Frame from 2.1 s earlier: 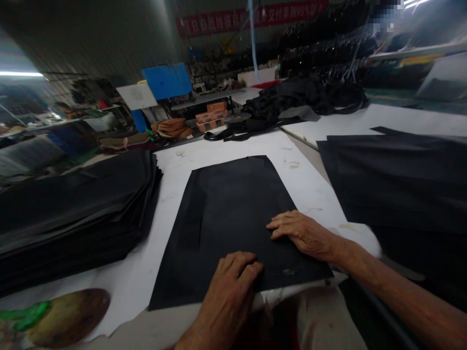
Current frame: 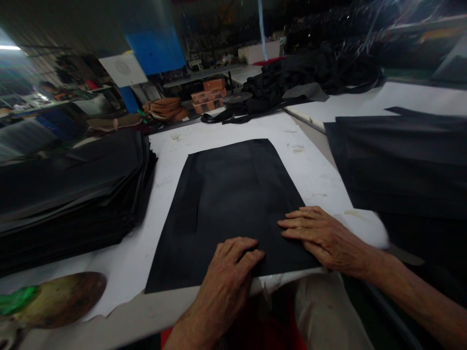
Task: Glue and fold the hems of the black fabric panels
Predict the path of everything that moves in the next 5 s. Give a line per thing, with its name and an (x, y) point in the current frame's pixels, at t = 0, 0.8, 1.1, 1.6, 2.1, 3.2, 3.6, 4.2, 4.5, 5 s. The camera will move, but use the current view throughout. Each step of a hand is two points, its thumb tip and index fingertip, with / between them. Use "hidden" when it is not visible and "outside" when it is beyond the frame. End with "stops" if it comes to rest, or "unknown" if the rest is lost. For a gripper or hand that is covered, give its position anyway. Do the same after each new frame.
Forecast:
left hand: (243, 265)/(264, 255) (257, 269)/(286, 255) (264, 266)/(286, 254) (264, 270)/(285, 254) (263, 268)/(286, 253) (266, 269)/(287, 255) (264, 268)/(287, 256) (265, 270)/(286, 257) (257, 271)/(278, 262) (284, 280)/(296, 267)
right hand: (303, 238)/(281, 237) (330, 216)/(309, 214) (339, 250)/(314, 252) (333, 247)/(307, 247) (335, 250)/(307, 247) (292, 249)/(309, 246) (314, 246)/(308, 236) (336, 268)/(299, 253) stops

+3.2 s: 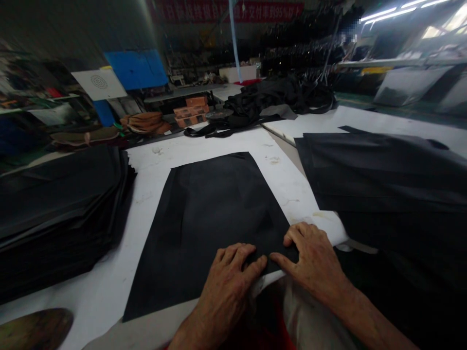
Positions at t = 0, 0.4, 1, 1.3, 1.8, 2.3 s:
left hand: (251, 275)/(269, 258) (249, 274)/(269, 260) (250, 276)/(268, 261) (242, 279)/(262, 266) (266, 282)/(277, 268) (274, 291)/(276, 262)
right hand: (274, 253)/(287, 248) (291, 247)/(286, 239) (309, 264)/(279, 255) stops

